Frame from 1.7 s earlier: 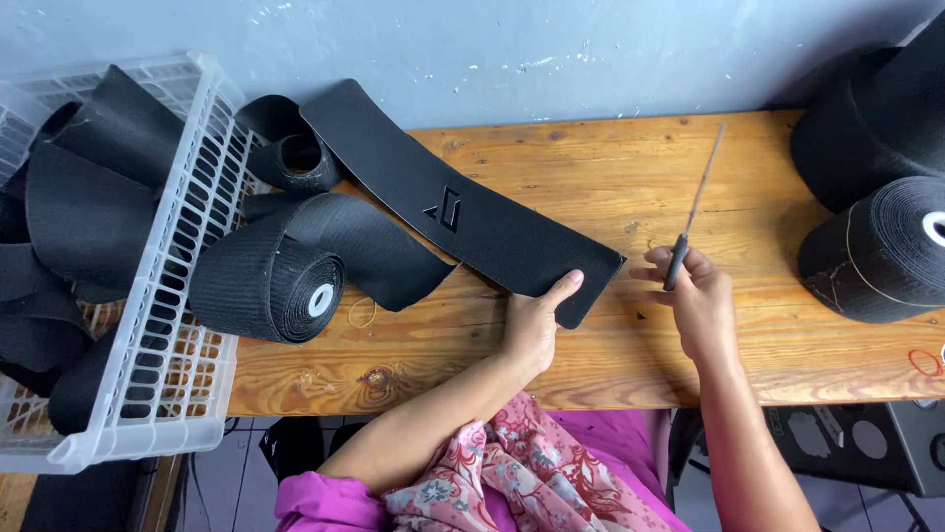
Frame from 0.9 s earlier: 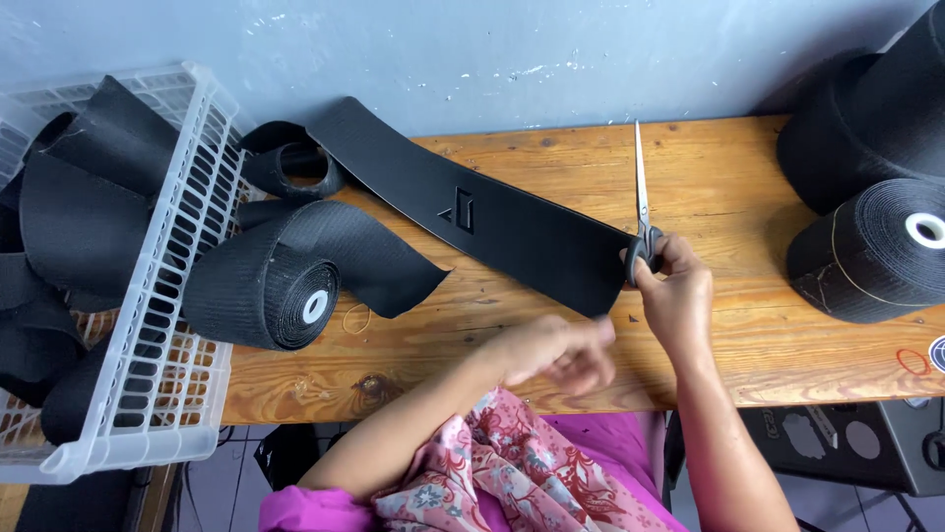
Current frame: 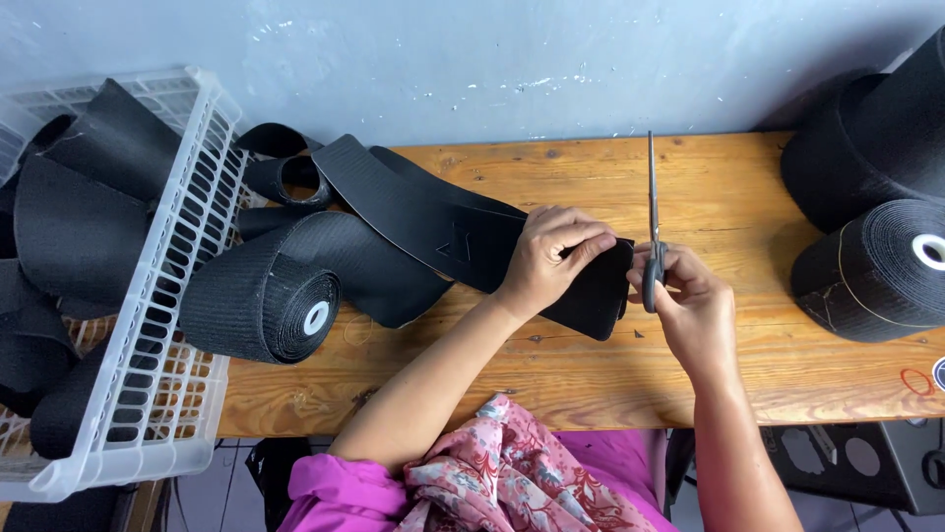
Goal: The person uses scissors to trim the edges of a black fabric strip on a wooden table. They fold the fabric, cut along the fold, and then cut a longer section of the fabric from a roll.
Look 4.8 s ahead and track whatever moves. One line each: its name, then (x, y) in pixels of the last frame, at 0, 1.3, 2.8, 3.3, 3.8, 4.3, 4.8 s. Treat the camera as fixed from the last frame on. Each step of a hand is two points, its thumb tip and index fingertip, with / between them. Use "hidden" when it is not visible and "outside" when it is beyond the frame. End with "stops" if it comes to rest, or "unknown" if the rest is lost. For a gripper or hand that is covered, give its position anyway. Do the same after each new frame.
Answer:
black-handled scissors: (654, 239) (651, 249) (648, 295) (643, 294) stops
left hand: (612, 239)/(617, 233) (615, 240)/(618, 232) (617, 262)/(620, 257) stops
right hand: (626, 272)/(636, 273) (622, 278)/(631, 278) (645, 355)/(666, 341) (638, 351)/(663, 343) (636, 345)/(664, 328) (636, 346)/(673, 323) (642, 347)/(678, 329)

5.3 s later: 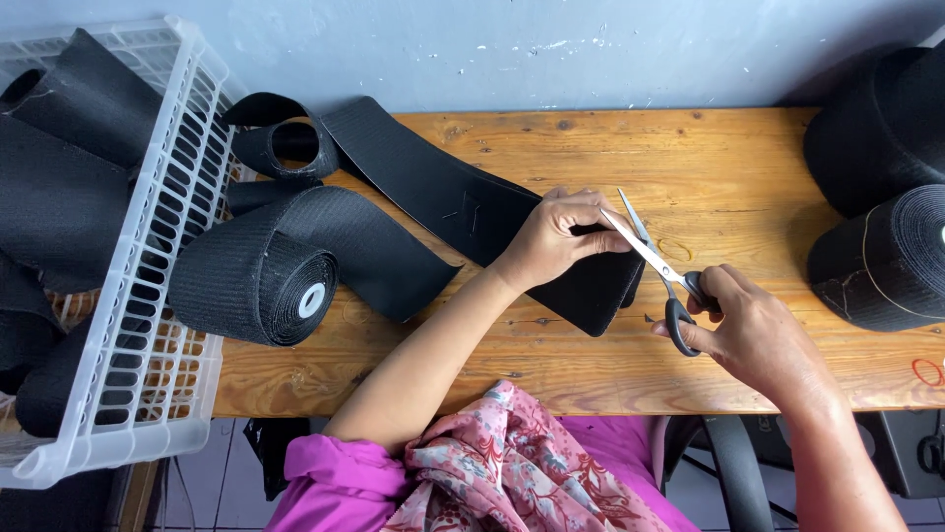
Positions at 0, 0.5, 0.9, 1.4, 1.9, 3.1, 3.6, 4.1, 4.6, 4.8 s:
black-handled scissors: (666, 270) (667, 273) (674, 278) (703, 252) (643, 282) (615, 305) stops
layered black fabric strips with logo: (471, 207) (469, 207) (470, 206) (471, 207) (477, 208) (523, 177) (559, 228) (551, 273) (512, 230) (518, 252)
left hand: (633, 246)/(637, 238) (632, 249)/(638, 242) (633, 262)/(638, 248) (633, 255)/(635, 250) (634, 239)/(639, 232) (575, 251)/(577, 271) (461, 153)/(440, 133) (524, 196)/(513, 170) (567, 171)/(565, 114) (573, 191)/(580, 127)
right hand: (664, 328)/(701, 315) (679, 325)/(709, 316) (691, 330)/(723, 317) (696, 302)/(724, 298) (632, 295)/(663, 273) (696, 217)/(699, 243) (745, 355)/(771, 350) (663, 429)/(683, 417) (507, 383)/(530, 386) (561, 341)/(582, 323)

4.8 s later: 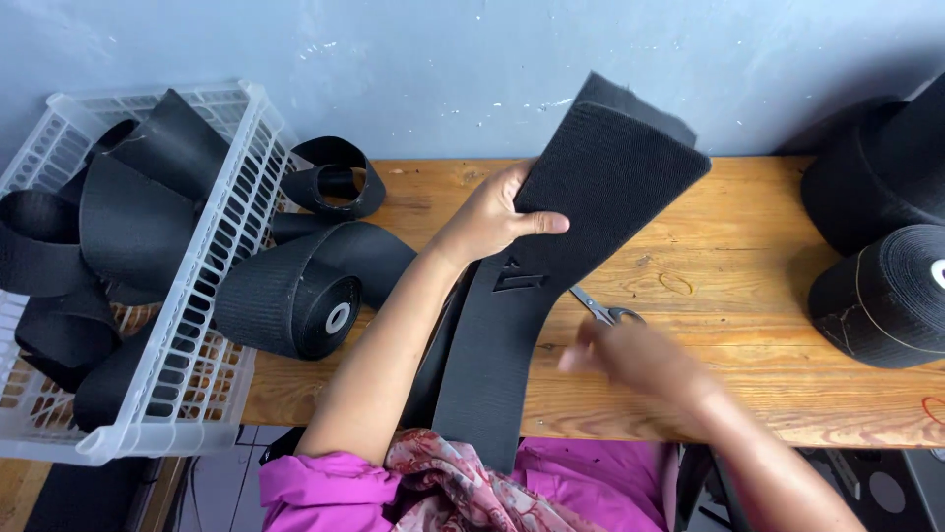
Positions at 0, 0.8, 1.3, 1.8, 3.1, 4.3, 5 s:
layered black fabric strips with logo: (523, 275) (658, 277) (525, 214) (525, 225) (479, 231) (487, 235) (493, 237)
left hand: (571, 222)/(576, 168) (521, 336)/(549, 280) (414, 136)/(437, 132) (540, 198)/(548, 152) (591, 213)/(598, 210) (614, 217)/(617, 204) (617, 202)/(622, 196)

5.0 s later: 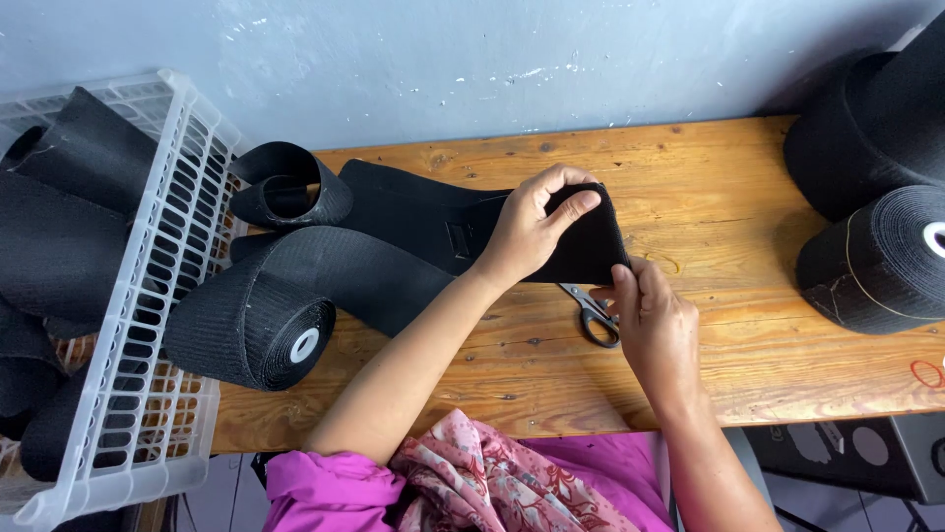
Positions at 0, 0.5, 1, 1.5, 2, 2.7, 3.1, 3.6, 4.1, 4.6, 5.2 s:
left hand: (596, 192)/(601, 184) (595, 188)/(602, 178) (598, 202)/(601, 187) (598, 201)/(603, 186) (607, 214)/(609, 197) (603, 205)/(603, 188) (598, 197)/(597, 181) (599, 199)/(597, 184) (602, 202)/(601, 189) (604, 203)/(604, 186) (623, 227)/(628, 211)
right hand: (619, 270)/(616, 274) (635, 254)/(627, 251) (632, 259)/(629, 256) (632, 259)/(631, 261) (627, 259)/(632, 251) (628, 269)/(634, 272) (622, 270)/(626, 268) (644, 261)/(634, 268) (655, 260)/(644, 267) (652, 259)/(644, 263) (623, 270)/(638, 254)

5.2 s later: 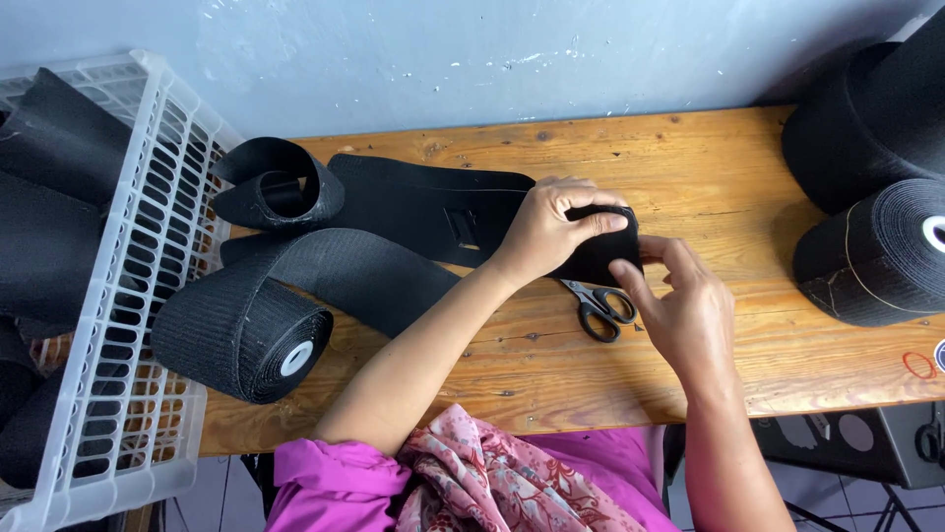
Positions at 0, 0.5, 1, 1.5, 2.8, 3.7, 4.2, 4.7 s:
black-handled scissors: (588, 299) (588, 299) (588, 299) (588, 299) (588, 299) (588, 299) (589, 302) (655, 257)
left hand: (626, 220)/(631, 203) (625, 223)/(628, 205) (609, 200)/(608, 180) (603, 199)/(602, 179) (616, 204)/(617, 186) (616, 211)/(620, 192) (618, 222)/(621, 204) (607, 228)/(611, 207)
right hand: (625, 263)/(639, 246) (631, 247)/(632, 247) (624, 275)/(628, 274) (622, 273)/(632, 271) (635, 272)/(626, 278) (625, 281)/(639, 273) (598, 328)/(622, 305) (668, 290)/(677, 281)

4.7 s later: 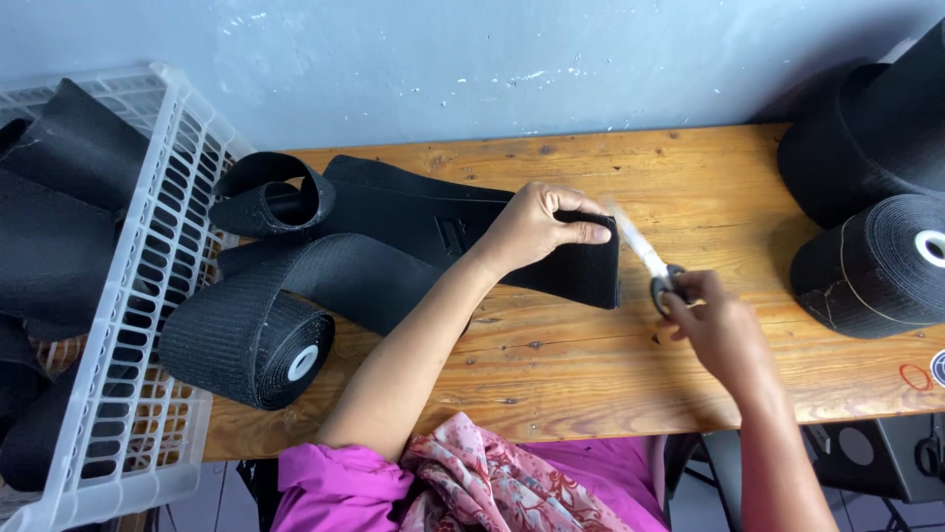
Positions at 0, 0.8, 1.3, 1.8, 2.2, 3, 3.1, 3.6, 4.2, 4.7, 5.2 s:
black-handled scissors: (656, 267) (631, 277) (628, 270) (624, 269) (623, 268) (630, 274) stops
left hand: (610, 238)/(613, 217) (607, 259)/(613, 244) (605, 263)/(611, 250) (603, 264)/(610, 250) (603, 265)/(611, 252) (604, 269)/(613, 256) (604, 272)/(613, 257) (606, 274)/(612, 261) stops
right hand: (668, 300)/(677, 291) (629, 334)/(648, 298) (625, 329)/(650, 292) (619, 327)/(646, 287) (619, 325)/(644, 287) (630, 328)/(664, 296) (637, 328)/(666, 298) (630, 336)/(660, 289) (626, 336)/(663, 299) (635, 334)/(667, 303) (641, 334)/(668, 299)

